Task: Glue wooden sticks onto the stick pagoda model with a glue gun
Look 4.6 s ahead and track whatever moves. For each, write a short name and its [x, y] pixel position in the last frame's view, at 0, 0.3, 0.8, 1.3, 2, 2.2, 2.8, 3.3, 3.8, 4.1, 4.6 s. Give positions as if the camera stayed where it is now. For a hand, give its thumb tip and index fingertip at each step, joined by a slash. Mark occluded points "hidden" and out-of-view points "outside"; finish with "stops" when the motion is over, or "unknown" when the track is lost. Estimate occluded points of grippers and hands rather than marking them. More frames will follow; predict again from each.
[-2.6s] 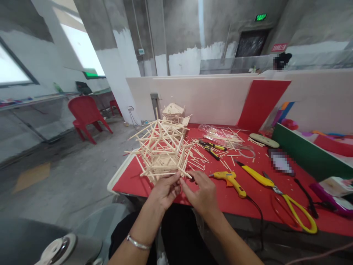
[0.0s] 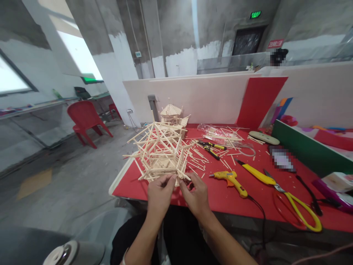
left hand: [177, 177]/[178, 177] [180, 176]/[181, 180] [181, 176]/[180, 179] [179, 175]/[179, 179] [177, 179]/[178, 174] [177, 179]/[178, 175] [177, 179]/[178, 175] [178, 183]/[174, 180] [208, 207]/[205, 217] [209, 198]/[205, 201] [205, 183]/[207, 183]
right hand: [182, 180]/[181, 179] [183, 181]/[182, 179] [183, 182]/[181, 179] [183, 182]/[182, 180] [183, 183]/[182, 174] [183, 183]/[182, 175] [184, 183]/[181, 174] [192, 185]/[189, 175] [207, 190]/[203, 181] [215, 182]/[211, 177] [208, 179]/[209, 184]

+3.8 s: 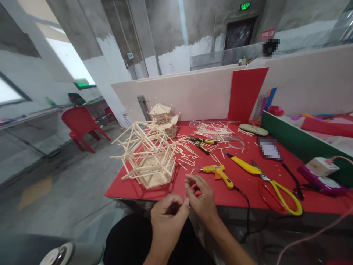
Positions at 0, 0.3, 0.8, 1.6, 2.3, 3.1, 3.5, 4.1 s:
left hand: [186, 201]/[183, 210] [192, 193]/[188, 196] [189, 179]/[190, 179] [190, 175]/[188, 185] [190, 173]/[191, 176] [188, 172]/[188, 171] stops
right hand: [189, 185]/[185, 177] [198, 177]/[194, 173] [191, 175]/[193, 180] [202, 150]/[203, 149] [190, 150]/[191, 150] [187, 143]/[187, 141] [188, 146]/[188, 144] [192, 148]/[192, 146]

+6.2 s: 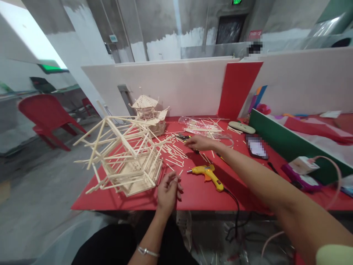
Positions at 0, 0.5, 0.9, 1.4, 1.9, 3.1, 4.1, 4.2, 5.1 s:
short wooden stick: hidden hidden hidden hidden hidden [141, 193] [144, 186] stops
left hand: [179, 178]/[176, 173] [182, 181]/[180, 178] [184, 182]/[180, 179] [185, 184]/[182, 182] [181, 183]/[179, 183] [140, 188]/[136, 196] [143, 182]/[140, 191] stops
right hand: [191, 147]/[185, 147] [220, 166]/[219, 162] [226, 175]/[224, 169] [235, 151]/[237, 149] [229, 147]/[230, 150] [161, 213]/[155, 206] [147, 193]/[147, 189] stops

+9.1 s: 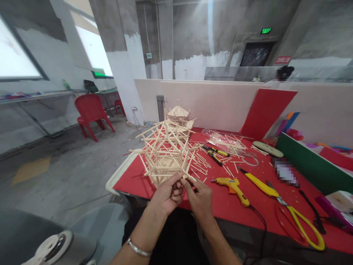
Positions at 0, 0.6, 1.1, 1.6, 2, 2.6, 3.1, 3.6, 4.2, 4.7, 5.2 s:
scissors with red and yellow handles: [288, 207] [288, 207] [288, 207] [288, 207] [288, 207] [288, 207] [288, 207] [288, 207] [288, 207] [290, 205] [298, 210]
short wooden stick: [183, 176] [183, 177] [183, 177] [183, 177] [183, 177] [183, 177] [183, 177] [183, 177] [193, 199] [219, 195] [216, 198]
left hand: [182, 173]/[178, 181] [181, 174]/[177, 182] [181, 175]/[177, 182] [181, 174]/[177, 181] [181, 174]/[177, 181] [181, 175]/[178, 181] [182, 174]/[178, 181] [182, 174]/[177, 182] [194, 201]/[191, 202] [224, 200]/[219, 195] [221, 200]/[219, 200]
right hand: [185, 182]/[183, 178] [184, 182]/[184, 177] [184, 183]/[183, 177] [184, 182]/[183, 177] [184, 183]/[183, 178] [184, 182]/[183, 177] [184, 183]/[183, 179] [184, 183]/[183, 179] [226, 198]/[222, 195] [287, 210]/[290, 207] [296, 215]/[298, 207]

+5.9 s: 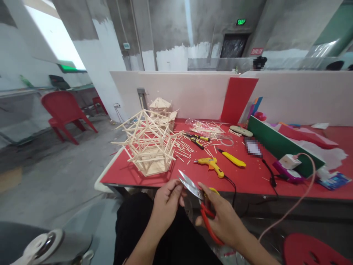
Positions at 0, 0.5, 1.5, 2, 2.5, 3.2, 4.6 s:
scissors with red and yellow handles: [202, 199] [198, 214] [214, 242] [218, 244] [216, 242] [210, 244] [208, 233]
short wooden stick: [181, 185] [175, 198] [196, 216] [200, 218] [196, 216] [193, 218] [189, 208]
left hand: [184, 185]/[186, 191] [177, 199]/[184, 201] [196, 220]/[197, 237] [204, 222]/[199, 241] [201, 220]/[203, 229] [196, 223]/[196, 238] [189, 210]/[186, 226]
right hand: [201, 215]/[200, 185] [194, 227]/[191, 196] [216, 250]/[201, 220] [220, 253]/[203, 222] [212, 245]/[200, 222] [211, 251]/[197, 229] [208, 239]/[195, 230]

